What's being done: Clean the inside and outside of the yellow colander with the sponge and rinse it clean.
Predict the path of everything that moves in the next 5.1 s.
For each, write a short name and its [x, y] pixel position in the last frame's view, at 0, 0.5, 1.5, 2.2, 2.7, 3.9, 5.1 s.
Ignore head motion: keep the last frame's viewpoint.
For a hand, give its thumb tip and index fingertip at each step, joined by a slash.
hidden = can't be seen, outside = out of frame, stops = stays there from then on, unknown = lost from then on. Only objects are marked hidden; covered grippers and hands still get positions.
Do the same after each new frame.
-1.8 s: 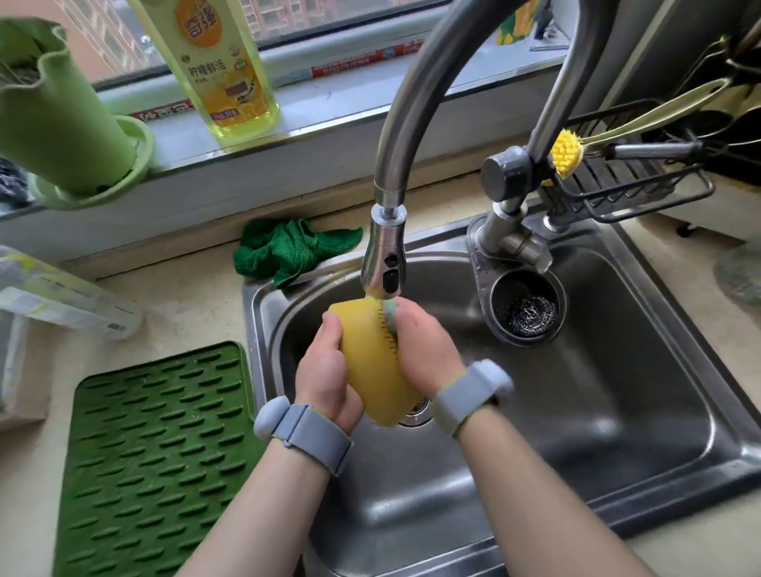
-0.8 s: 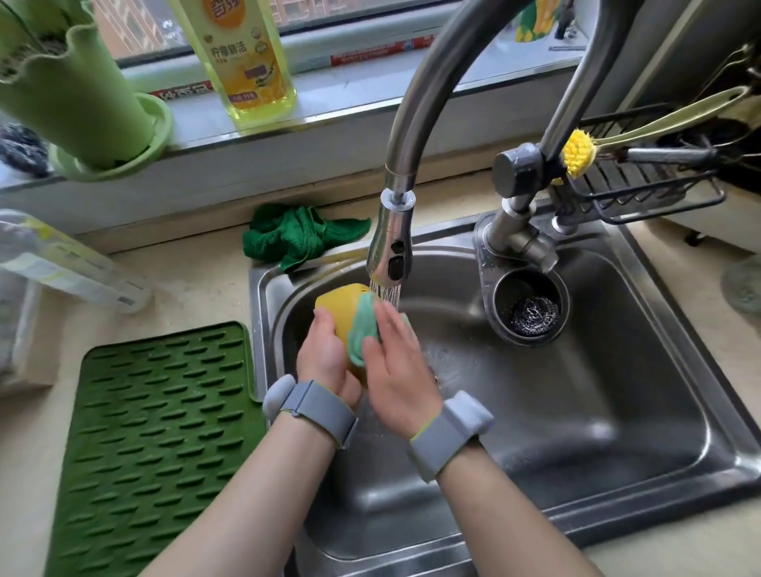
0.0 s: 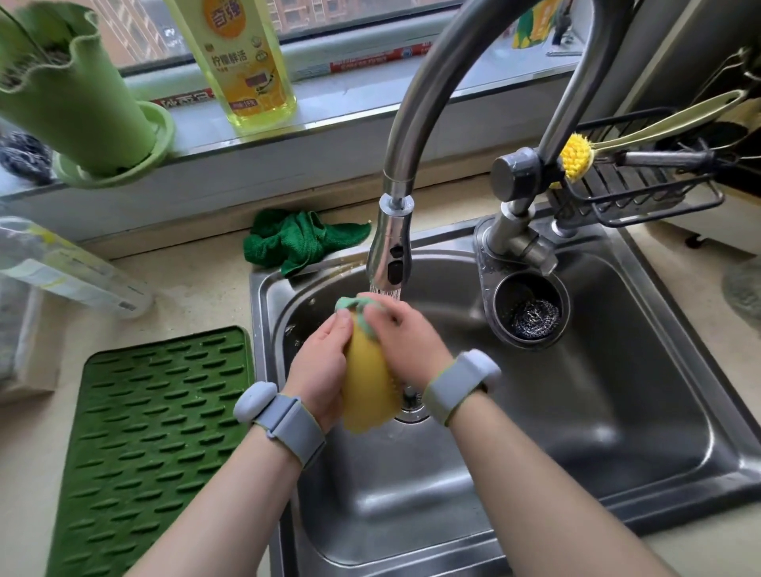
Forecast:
yellow colander: [369, 375] [348, 310] [364, 368] [374, 377] [374, 350] [356, 383] [367, 381]
green and gray sponge cloth: [358, 312] [377, 320] [371, 316] [360, 308] [388, 305] [365, 325] [364, 324]
left hand: [347, 314]/[374, 310] [325, 311]/[354, 310] [361, 301]/[380, 321] [357, 319]/[383, 320] [340, 302]/[369, 301] [366, 319]/[375, 342] [361, 318]/[385, 321]
right hand: [368, 313]/[358, 309] [362, 330]/[366, 314] [363, 311]/[348, 303] [369, 311]/[364, 300] [380, 295]/[363, 296] [358, 309]/[338, 304] [370, 308]/[354, 303]

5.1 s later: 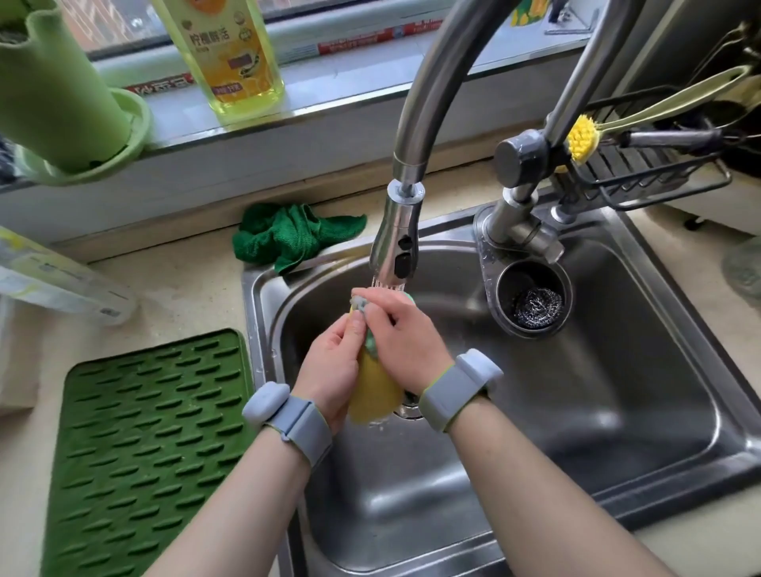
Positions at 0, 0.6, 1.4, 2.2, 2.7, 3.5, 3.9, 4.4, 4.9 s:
yellow colander: [373, 381] [366, 341] [371, 343] [365, 321] [383, 314] [368, 341] [401, 320] [405, 331] [362, 376]
green and gray sponge cloth: [366, 321] [395, 305] [405, 319] [429, 352] [453, 333] [490, 348] [459, 321] [470, 335] [440, 343]
left hand: [364, 315]/[389, 316] [328, 308]/[354, 298] [337, 292]/[368, 291] [401, 369]/[380, 374] [356, 365]/[353, 337] [342, 391]/[332, 362] [362, 367]/[348, 308] [356, 371]/[366, 372] [342, 390]/[333, 363]
right hand: [372, 303]/[355, 300] [398, 295]/[385, 299] [383, 302]/[372, 315] [405, 297]/[406, 311] [432, 327]/[432, 307] [488, 323]/[482, 322] [444, 286]/[438, 300] [445, 305]/[442, 304] [451, 311]/[460, 352]

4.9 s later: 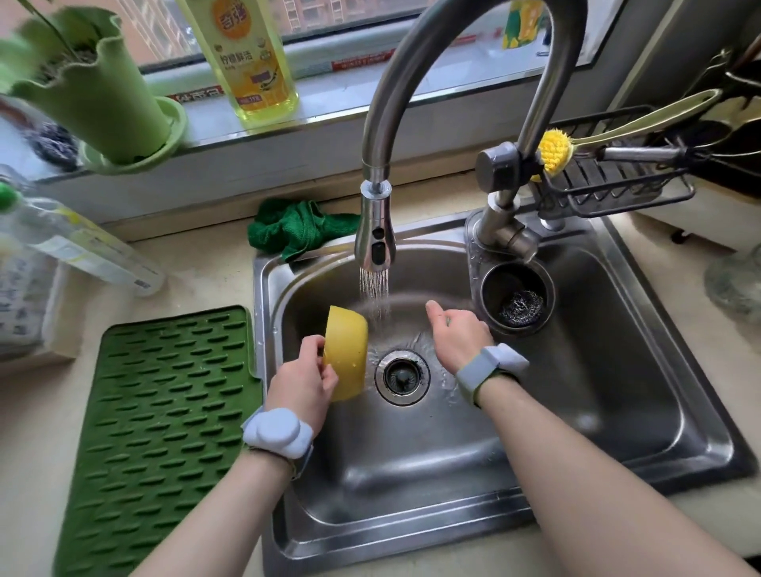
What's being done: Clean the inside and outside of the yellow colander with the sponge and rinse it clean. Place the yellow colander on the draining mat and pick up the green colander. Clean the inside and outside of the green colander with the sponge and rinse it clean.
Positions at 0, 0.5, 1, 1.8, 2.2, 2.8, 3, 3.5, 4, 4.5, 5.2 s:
yellow colander: [345, 351] [337, 357] [167, 357] [188, 352] stops
green colander: hidden hidden hidden hidden outside outside outside outside outside [721, 387] [376, 305]
green and gray sponge cloth: [418, 329] [385, 333] [351, 337] [415, 385] outside outside outside outside outside [711, 455] [432, 355]
left hand: [328, 363]/[323, 340] [305, 369]/[303, 345] [88, 386]/[99, 362] [293, 377]/[288, 371] outside/[748, 453] outside outside outside outside [557, 364]/[576, 367] [351, 309]/[359, 313]
right hand: [432, 303]/[439, 340] [438, 302]/[438, 332] [336, 340]/[333, 345] [399, 378]/[392, 376] outside outside outside outside outside [719, 399]/[705, 431] [428, 323]/[423, 332]

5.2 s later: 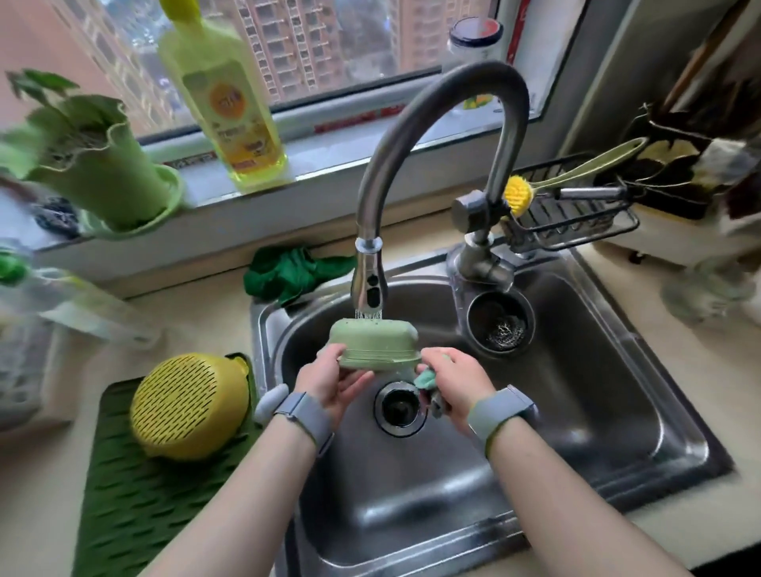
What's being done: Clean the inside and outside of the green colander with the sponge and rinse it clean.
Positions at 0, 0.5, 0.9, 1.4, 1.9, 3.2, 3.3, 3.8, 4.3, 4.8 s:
green colander: [375, 344] [399, 342] [388, 351] [362, 346] [352, 341] [384, 353] [381, 358] [374, 349] [392, 372] [377, 360]
green and gray sponge cloth: [428, 384] [440, 406] [435, 414] [430, 386] [398, 358] [438, 412] [440, 410] [422, 346] [450, 375] [442, 366]
left hand: [349, 348]/[356, 351] [382, 350]/[381, 356] [372, 360]/[374, 357] [345, 383]/[352, 365] [348, 373]/[356, 358] [362, 394]/[364, 381] [354, 398]/[360, 388] [374, 413]/[382, 373] [358, 388]/[366, 393] [339, 385]/[347, 372]
right hand: [421, 355]/[418, 363] [427, 388]/[424, 393] [418, 392]/[417, 400] [415, 344]/[411, 369] [383, 334]/[387, 350] [426, 392]/[424, 405] [427, 388]/[423, 401] [395, 332]/[414, 341] [435, 360]/[436, 367] [425, 343]/[422, 352]

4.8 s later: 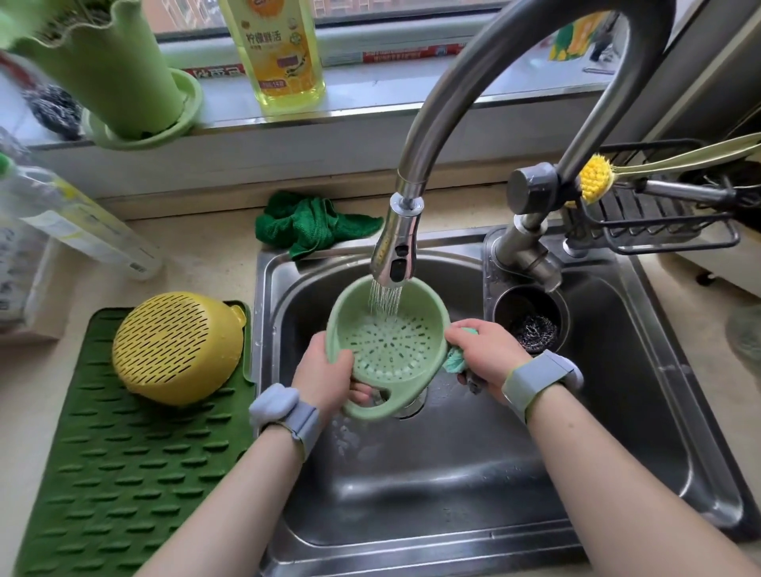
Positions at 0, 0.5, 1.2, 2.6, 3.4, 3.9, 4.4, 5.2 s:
green colander: [388, 343] [386, 347] [400, 340] [390, 340] [384, 345] [385, 351] [387, 356] [394, 360]
green and gray sponge cloth: [458, 360] [436, 326] hidden [372, 353] [372, 362] [393, 333] [384, 332] [369, 331]
left hand: [340, 358]/[351, 345] [355, 369]/[347, 323] [362, 370]/[358, 316] [356, 365]/[355, 313] [350, 368]/[350, 314] [353, 364]/[352, 308] [356, 365]/[357, 312] [360, 367]/[360, 313]
right hand: [444, 332]/[438, 340] [430, 335]/[434, 305] [382, 358]/[363, 347] [390, 375]/[383, 373] [387, 395]/[376, 387] [394, 373]/[383, 362] [403, 344]/[386, 325] [392, 371]/[371, 348]

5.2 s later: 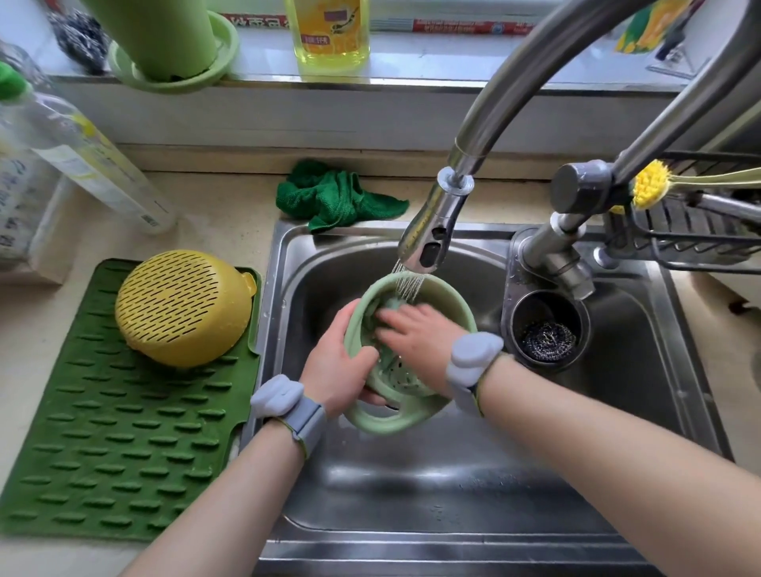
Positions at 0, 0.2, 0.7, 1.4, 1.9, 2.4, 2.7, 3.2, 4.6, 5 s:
green colander: [407, 350] [398, 335] [394, 361] [375, 333] [394, 351] [380, 339] [383, 342] [398, 346] [395, 365] [390, 367]
green and gray sponge cloth: [383, 316] [386, 359] [389, 339] [393, 310] [361, 318] [365, 327] [368, 332] [362, 333] [345, 314] [362, 292]
left hand: [371, 353]/[377, 296] [366, 349]/[370, 291] [362, 357]/[377, 302] [346, 340]/[346, 290] [366, 359]/[370, 298] [345, 347]/[350, 290] [353, 357]/[354, 299] [361, 365]/[363, 304] [369, 357]/[374, 358] [364, 352]/[376, 323]
right hand: [401, 360]/[382, 334] [402, 363]/[390, 357] [395, 344]/[384, 335] [403, 324]/[406, 328] [361, 333]/[357, 323] [402, 339]/[406, 351] [376, 345]/[378, 333] [368, 342]/[369, 335] [367, 312]/[355, 296] [391, 307]/[371, 289]

